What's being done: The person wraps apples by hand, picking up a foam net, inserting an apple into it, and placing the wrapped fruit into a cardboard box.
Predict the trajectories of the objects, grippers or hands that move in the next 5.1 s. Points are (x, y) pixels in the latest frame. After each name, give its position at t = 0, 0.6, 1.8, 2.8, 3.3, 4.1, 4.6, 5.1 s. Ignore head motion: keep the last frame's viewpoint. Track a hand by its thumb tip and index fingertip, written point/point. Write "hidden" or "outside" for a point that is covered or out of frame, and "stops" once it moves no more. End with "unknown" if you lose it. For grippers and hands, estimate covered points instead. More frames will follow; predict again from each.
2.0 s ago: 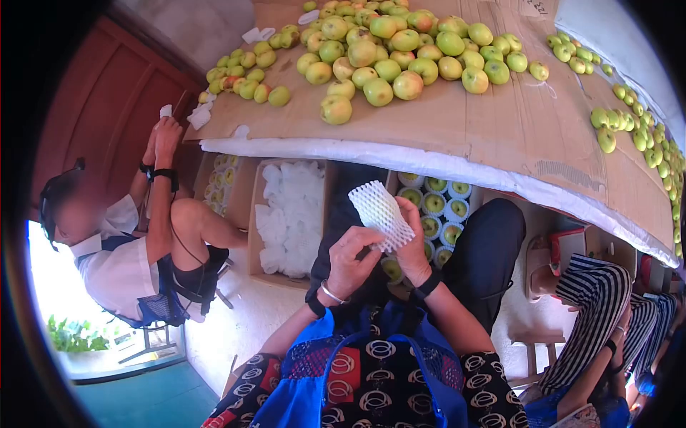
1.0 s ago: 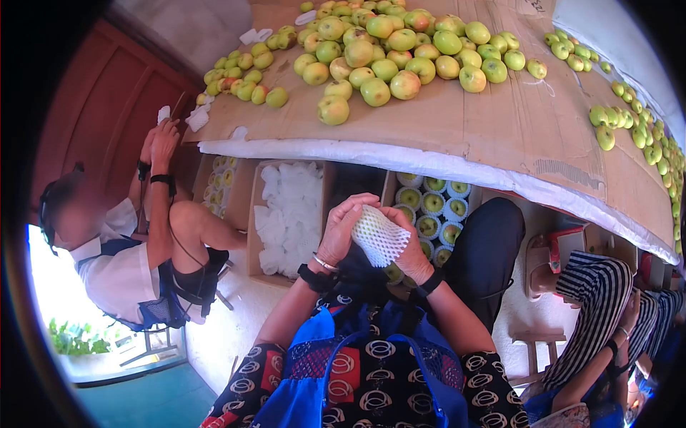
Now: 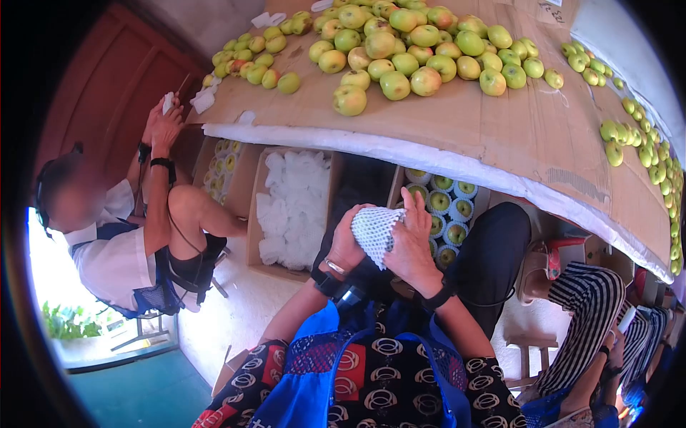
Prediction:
green apple: (371, 229) (370, 227) (376, 232) (364, 220) (368, 225) (384, 225) (381, 228) (383, 222)
white foam net: (376, 232) (376, 230) (376, 234) (364, 224) (365, 229) (380, 227) (380, 229) (383, 218)
left hand: (356, 207)/(372, 205) (354, 204)/(370, 202) (370, 220)/(378, 222) (344, 205)/(369, 206) (345, 213)/(365, 213) (363, 214)/(382, 206) (370, 211)/(383, 209) (358, 205)/(387, 206)
right hand: (379, 242)/(384, 223) (387, 238)/(389, 223) (375, 244)/(386, 215) (388, 238)/(385, 223) (378, 244)/(384, 236) (369, 240)/(401, 199) (372, 248)/(396, 195) (366, 238)/(398, 197)

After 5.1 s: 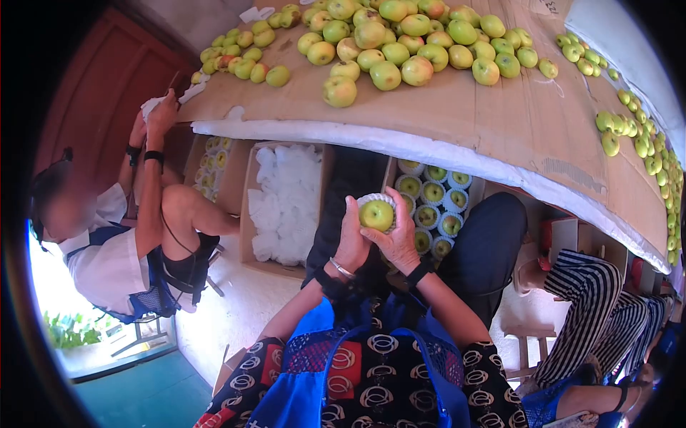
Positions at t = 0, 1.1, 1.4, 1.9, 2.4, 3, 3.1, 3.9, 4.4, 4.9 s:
green apple: (376, 215) (372, 217) (367, 228) (365, 229) (382, 207) (406, 174) (399, 174) (388, 172) (388, 170) (407, 172)
white foam net: (376, 211) (371, 213) (364, 227) (361, 227) (380, 208) (404, 175) (398, 176) (389, 172) (388, 169) (407, 172)
left hand: (350, 198)/(379, 198) (352, 201)/(378, 202) (354, 211)/(365, 210) (351, 214)/(367, 220) (380, 201)/(395, 208) (408, 214)/(410, 202) (406, 217)/(410, 208) (404, 209)/(400, 193) (401, 205)/(399, 197) (387, 219)/(397, 205)
right hand: (359, 232)/(391, 189) (361, 231)/(383, 198) (359, 249)/(373, 199) (358, 242)/(365, 210) (381, 227)/(379, 202) (418, 173)/(423, 174) (410, 174)/(413, 177) (400, 185)/(415, 170) (397, 184)/(411, 169) (422, 172)/(423, 181)

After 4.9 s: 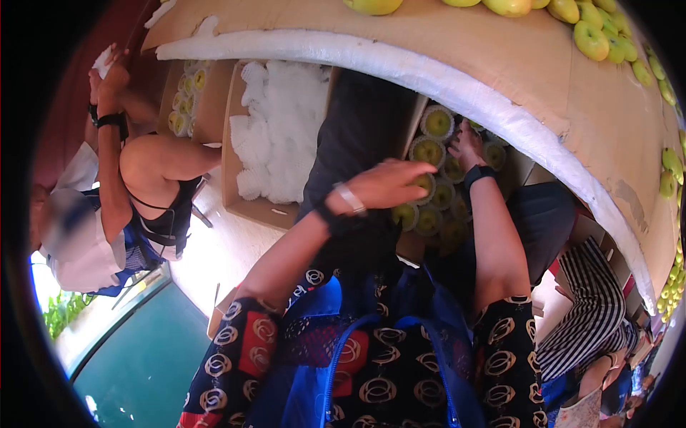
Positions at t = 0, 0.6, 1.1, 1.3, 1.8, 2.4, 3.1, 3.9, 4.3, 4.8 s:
left hand: (418, 186)/(433, 168) (319, 177)/(319, 155) (345, 280)/(350, 233) (343, 292)/(349, 255) (303, 188)/(305, 181) (335, 162)/(338, 159) (323, 188)/(319, 177) (314, 179)/(313, 158) (300, 171)/(303, 163) (296, 178)/(291, 171)
right hand: (463, 115)/(459, 123) (494, 116)/(487, 117) (554, 174)/(542, 158) (534, 166)/(523, 153) (458, 146)/(447, 149) (444, 146)/(437, 147) (456, 155)/(452, 151) (441, 167)/(435, 165) (424, 178)/(413, 175) (420, 181)/(414, 181)

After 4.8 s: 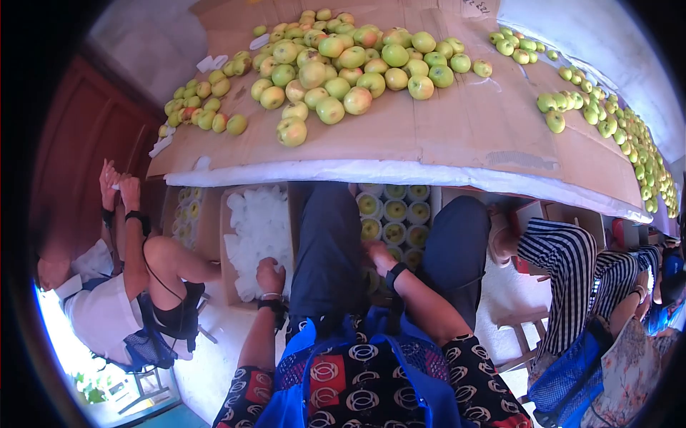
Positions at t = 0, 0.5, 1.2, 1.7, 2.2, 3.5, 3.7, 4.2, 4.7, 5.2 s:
white foam net: (270, 258) (296, 258) (324, 253) (315, 264) (316, 265) (338, 255) (341, 253) (336, 259) (342, 239) (347, 258)
left hand: (279, 269)/(274, 263) (280, 242)/(280, 232) (309, 244)/(309, 231) (321, 273)/(313, 250) (312, 259)/(312, 255) (337, 269)/(330, 237) (336, 263)/(334, 242) (320, 259)/(323, 250) (316, 252)/(313, 249) (312, 258)/(313, 255)
right hand: (362, 244)/(357, 245) (356, 225)/(354, 223) (336, 268)/(334, 245) (327, 277)/(325, 257) (330, 276)/(330, 260) (361, 237)/(350, 239) (359, 239)/(349, 241) (349, 248)/(347, 249) (370, 230)/(364, 231) (361, 236)/(355, 235)

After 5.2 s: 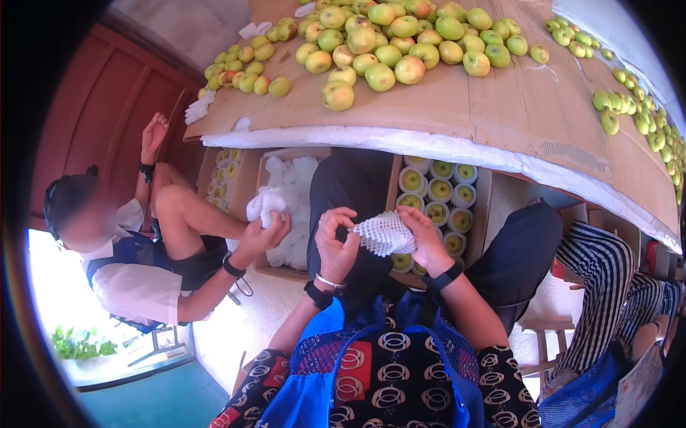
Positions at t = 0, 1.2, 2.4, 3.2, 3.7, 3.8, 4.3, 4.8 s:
white foam net: (385, 233) (386, 228) (349, 196) (385, 202) (382, 210) (380, 208) (387, 212) (398, 195)
yellow-green apple with a blush: (338, 95) (338, 95) (333, 95) (471, 144) (428, 166) (428, 177) (413, 201) (419, 199)
left hand: (347, 230)/(349, 226) (385, 243)/(380, 219) (334, 203)/(339, 195) (366, 204)/(365, 197) (364, 210)/(361, 198) (363, 210)/(360, 197) (359, 205)/(359, 190) (394, 207)/(397, 199)
right hand: (403, 212)/(396, 210) (396, 223)/(401, 204) (327, 111)/(342, 79) (495, 152)/(459, 133) (440, 172)/(430, 150) (443, 180)/(431, 159) (421, 205)/(414, 191) (416, 213)/(425, 185)

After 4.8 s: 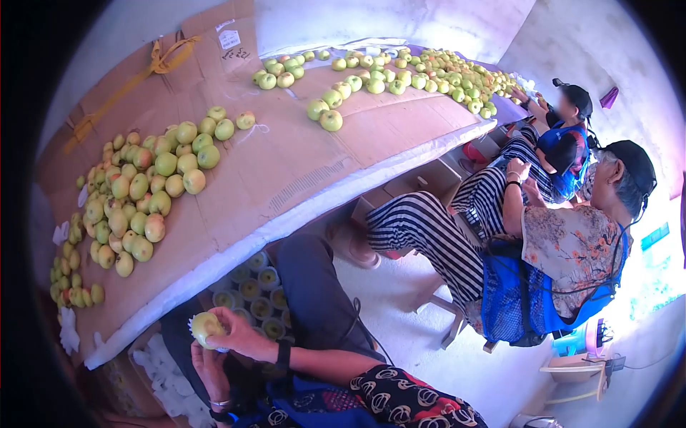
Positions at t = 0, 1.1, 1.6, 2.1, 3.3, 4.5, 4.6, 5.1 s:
white foam net: (202, 333) (193, 336) (200, 322) (193, 329) (198, 326) (209, 336) (206, 342) (211, 345)
yellow-green apple with a blush: (208, 328) (207, 344) (210, 326) (199, 339) (200, 334) (198, 337) (194, 342) (200, 345)
left hand: (204, 343)/(204, 335) (197, 343)/(196, 338) (212, 342)/(209, 338) (206, 344)/(186, 336) (206, 342)/(183, 330) (161, 341)/(157, 316) (158, 336)/(168, 310) (183, 336)/(192, 321)
right hand: (210, 341)/(206, 316) (218, 360)/(206, 318) (216, 339)/(210, 305) (214, 341)/(209, 321) (212, 348)/(210, 314) (214, 348)/(203, 314) (215, 354)/(201, 321) (218, 357)/(202, 329)

